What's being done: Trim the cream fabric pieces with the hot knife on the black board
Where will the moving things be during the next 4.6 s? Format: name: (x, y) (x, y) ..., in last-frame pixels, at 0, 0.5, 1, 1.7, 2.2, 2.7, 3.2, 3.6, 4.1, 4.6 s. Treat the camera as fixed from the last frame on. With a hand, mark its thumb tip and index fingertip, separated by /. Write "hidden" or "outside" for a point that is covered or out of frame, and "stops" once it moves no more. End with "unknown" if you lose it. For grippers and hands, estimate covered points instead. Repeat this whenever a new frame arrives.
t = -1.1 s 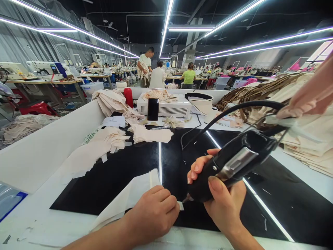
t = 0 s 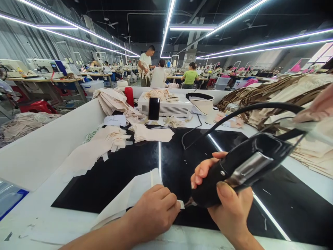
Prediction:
black hot knife: (242, 169) (238, 170) (243, 172) (243, 174) (224, 167) (222, 168) (231, 169) (233, 175) (231, 174) (239, 174)
left hand: (178, 204)/(177, 208) (177, 204)/(177, 206) (175, 206)/(172, 210) (173, 206)/(173, 210) (175, 209)/(174, 212) (176, 212)/(175, 214) (175, 210)/(174, 213) (173, 206)/(173, 211) (174, 206)/(175, 210) (171, 205)/(173, 209)
right hand: (216, 177)/(215, 159) (213, 179)/(213, 160) (220, 179)/(218, 160) (216, 181)/(217, 163) (202, 170)/(206, 155) (199, 171)/(204, 157) (206, 173)/(210, 158) (211, 181)/(210, 161) (209, 183)/(208, 162) (213, 182)/(213, 163)

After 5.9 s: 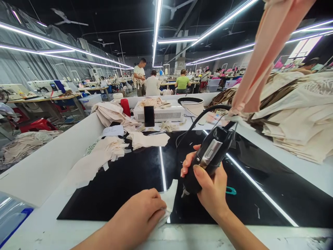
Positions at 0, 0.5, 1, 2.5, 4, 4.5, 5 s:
black hot knife: (207, 158) (200, 155) (198, 155) (195, 158) (196, 167) (203, 166) (198, 167)
cream fabric piece: (165, 205) (156, 217) (154, 220) (152, 222) (149, 229) (157, 211) (148, 221)
left hand: (160, 209)/(166, 213) (171, 214)/(175, 191) (166, 217)/(174, 191) (169, 217)/(178, 192) (167, 216)/(175, 190) (154, 210)/(161, 214) (150, 193)/(158, 191)
right hand: (192, 161)/(195, 150) (185, 160)/(190, 148) (182, 160)/(187, 148) (181, 163)/(185, 151) (181, 174)/(183, 159) (187, 173)/(187, 156) (184, 173)/(184, 157)

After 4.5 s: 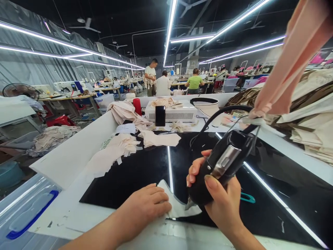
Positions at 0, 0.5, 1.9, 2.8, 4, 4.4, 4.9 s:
black hot knife: (221, 167) (215, 167) (186, 148) (189, 148) (200, 156) (194, 156) (190, 157)
cream fabric piece: (168, 207) (158, 216) (161, 215) (160, 215) (162, 221) stops
left hand: (165, 206)/(171, 211) (161, 189)/(169, 189) (160, 196)/(167, 195) (160, 195)/(167, 195) (166, 201)/(170, 202) (163, 203)/(169, 204) (163, 203)/(170, 204)
right hand: (203, 172)/(203, 155) (199, 172)/(199, 157) (173, 151)/(178, 143) (174, 152)/(179, 144) (184, 159)/(189, 149) (178, 160)/(183, 149) (176, 160)/(181, 151)

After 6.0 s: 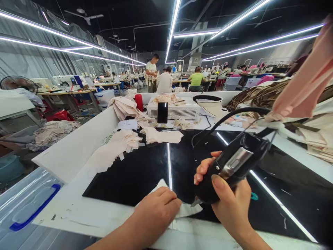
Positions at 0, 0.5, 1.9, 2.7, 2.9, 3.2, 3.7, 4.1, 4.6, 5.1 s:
black hot knife: (232, 167) (233, 166) (229, 163) (218, 165) (219, 165) (217, 166) (214, 163) (211, 164) (207, 163) (202, 159)
left hand: (178, 206)/(181, 208) (178, 210)/(180, 211) (171, 202)/(178, 205) (172, 206)/(179, 205) (171, 205)/(177, 206) (172, 209)/(177, 209) (170, 209)/(176, 210) (171, 210)/(176, 211) (171, 211)/(177, 211) (171, 212)/(178, 212)
right hand: (210, 171)/(212, 157) (211, 171)/(214, 158) (206, 166)/(212, 154) (202, 172)/(202, 156) (203, 172)/(204, 157) (202, 174)/(202, 157) (200, 168)/(201, 153) (194, 169)/(197, 156) (188, 167)/(191, 154) (184, 163)/(187, 153)

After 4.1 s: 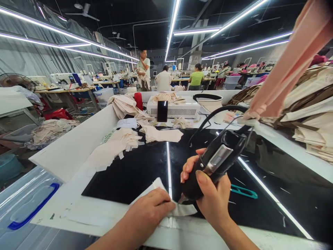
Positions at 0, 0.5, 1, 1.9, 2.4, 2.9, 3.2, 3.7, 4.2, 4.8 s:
black hot knife: (214, 163) (208, 162) (202, 158) (242, 126) stops
cream fabric piece: (170, 212) (169, 213) (169, 213) (153, 214) (148, 209) (158, 216) (167, 221) (162, 239) (154, 236) (147, 185)
left hand: (171, 209)/(176, 209) (172, 210)/(177, 210) (171, 211)/(178, 210) (158, 185)/(157, 182) (163, 178)/(154, 182) (164, 193)/(156, 183) (149, 204)/(147, 196) (154, 218)/(156, 228) (145, 204)/(141, 215) (134, 157)/(130, 170)
right hand: (195, 168)/(198, 155) (189, 166)/(192, 153) (185, 162)/(188, 151) (205, 195)/(203, 190) unknown

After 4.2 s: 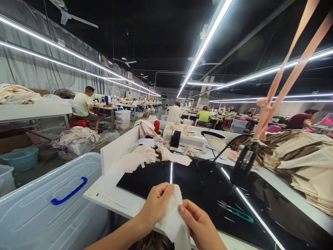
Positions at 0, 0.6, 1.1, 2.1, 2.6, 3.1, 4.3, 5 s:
cream fabric piece: (174, 219) (168, 187) (177, 159) stops
cream fabric piece: hidden (136, 157) (136, 157) (136, 157) (139, 158) (143, 155) (168, 186) (169, 180)
left hand: (177, 183)/(168, 199) (164, 162)/(156, 173) (167, 144)/(165, 145) (151, 146)/(149, 145) (141, 155)/(139, 152) (144, 150)/(143, 154) (173, 172)/(162, 180) (171, 168)/(167, 177)
right hand: (179, 204)/(177, 215) (174, 181)/(174, 193) (182, 158)/(183, 162) (184, 166)/(181, 164) unknown

